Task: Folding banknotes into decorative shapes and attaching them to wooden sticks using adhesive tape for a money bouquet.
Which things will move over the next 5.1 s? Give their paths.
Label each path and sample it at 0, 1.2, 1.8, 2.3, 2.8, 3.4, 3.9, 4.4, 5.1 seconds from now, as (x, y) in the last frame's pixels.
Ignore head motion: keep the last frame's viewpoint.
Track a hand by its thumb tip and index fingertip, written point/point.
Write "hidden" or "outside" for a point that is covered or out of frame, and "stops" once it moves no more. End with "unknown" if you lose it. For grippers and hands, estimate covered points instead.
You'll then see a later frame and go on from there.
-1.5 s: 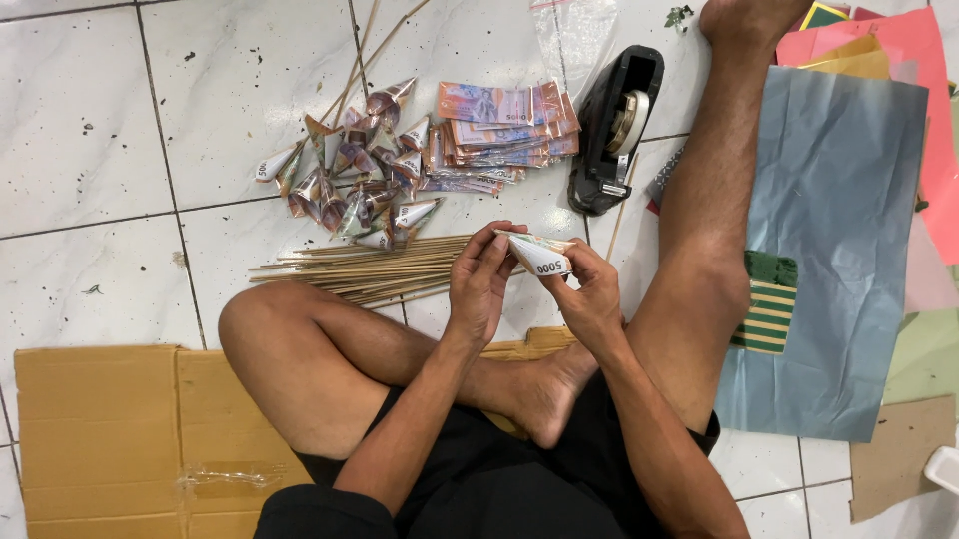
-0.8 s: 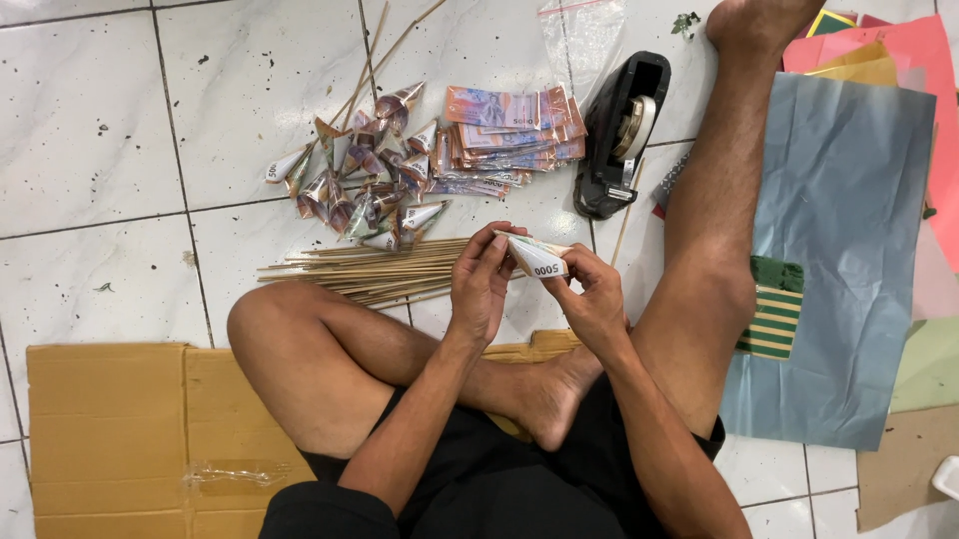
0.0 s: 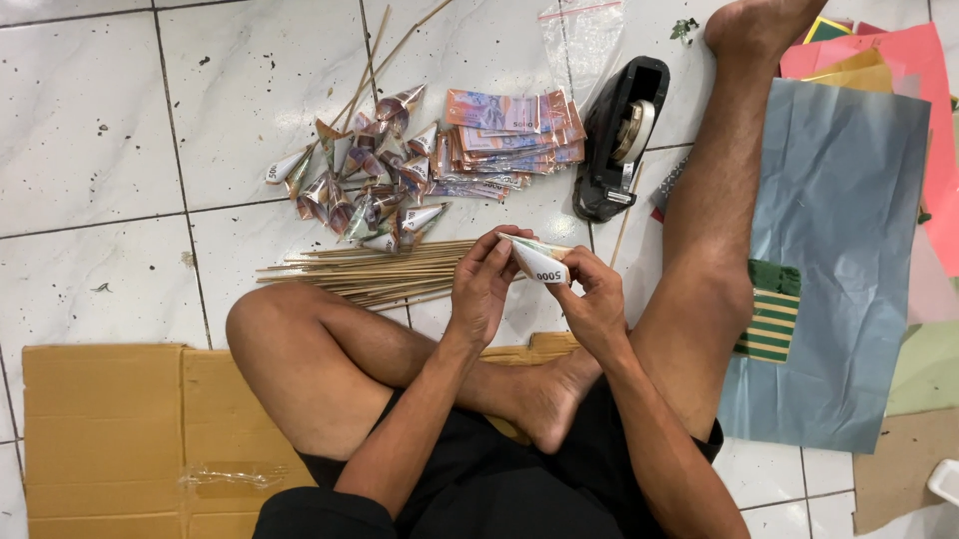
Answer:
banknote folded into a cone: (539, 260) (536, 308) (535, 309) (525, 297) (524, 294) (526, 292) (526, 293) (527, 294) (528, 301)
small strip of adhesive tape: hidden hidden hidden hidden (632, 173) (630, 180) (619, 210) (612, 217) (578, 239)
left hand: (506, 243)/(514, 225) (554, 284)/(550, 252) (551, 285)/(554, 273) (540, 267)/(552, 267) (533, 262)/(551, 269) (532, 261)/(550, 267) (534, 261)/(553, 268) (534, 262)/(553, 269) (542, 271)/(557, 273)
right hand: (541, 271)/(547, 271) (553, 264)/(547, 269) (550, 277)/(549, 278) (612, 222)/(609, 223) (626, 181)/(623, 183) (626, 201)/(629, 196) (619, 218)/(619, 213) (613, 220)/(612, 216) (585, 239)/(582, 232)

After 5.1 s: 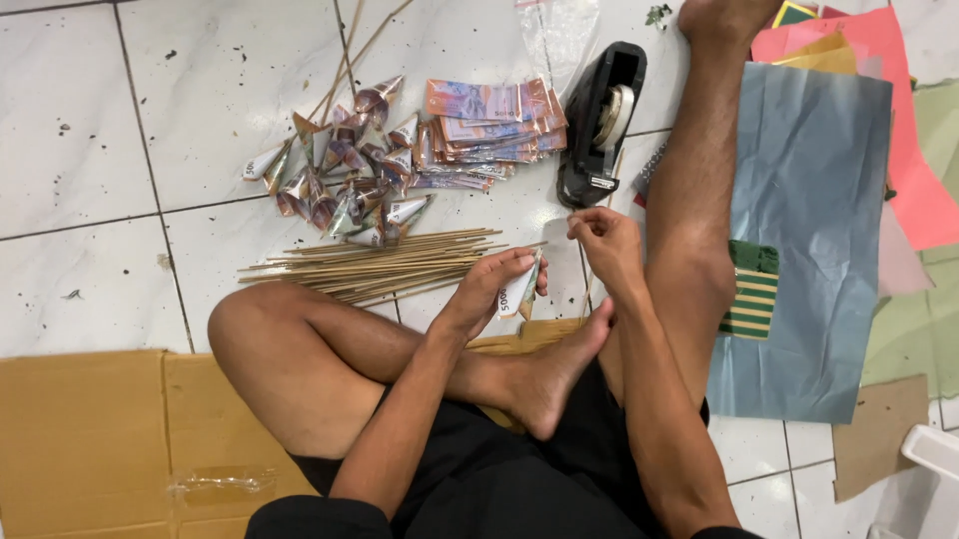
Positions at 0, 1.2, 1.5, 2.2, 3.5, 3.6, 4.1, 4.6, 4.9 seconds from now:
banknote folded into a cone: (520, 287) (513, 289) (512, 290) (514, 269) (529, 271) (529, 272) (517, 272) stops
small strip of adhesive tape: (566, 225) (538, 252) hidden hidden hidden hidden hidden hidden hidden
left hand: (533, 256)/(548, 259) (530, 260)/(540, 259) (528, 259)/(540, 258) (538, 266)/(542, 253) (539, 276)/(540, 262) (541, 276)/(541, 262) (530, 275)/(536, 268) stops
right hand: (573, 224)/(569, 218) (543, 257)/(542, 221) (544, 255)/(542, 223) (541, 250)/(548, 230) (544, 255)/(542, 253) (546, 257)/(544, 254) (542, 262)/(538, 258) (547, 276)/(544, 268) (542, 266)/(540, 261)

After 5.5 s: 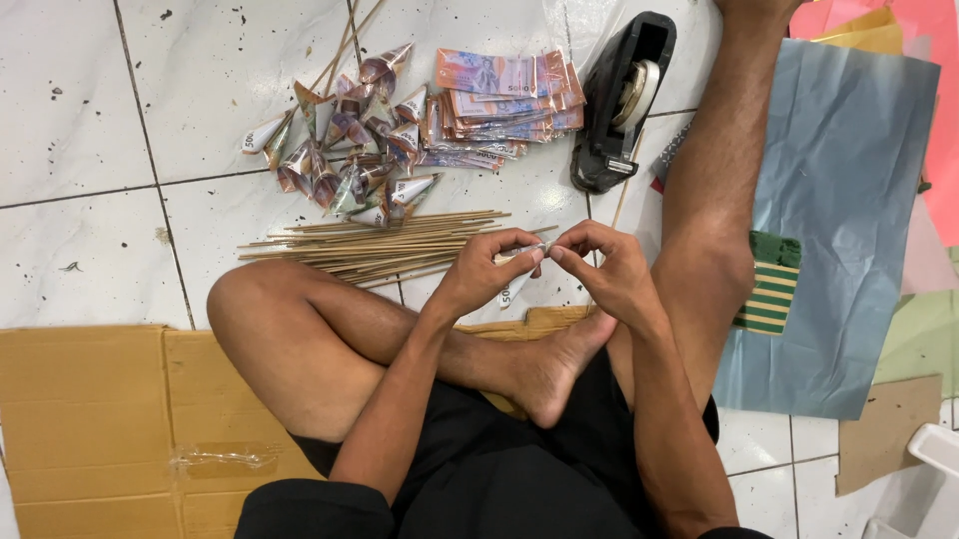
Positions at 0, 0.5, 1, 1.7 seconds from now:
banknote folded into a cone: (518, 277) (520, 286) (522, 262) (535, 266)
left hand: (539, 255)/(550, 248) (546, 251)/(555, 268) (534, 274)/(542, 256) (537, 245)/(556, 254)

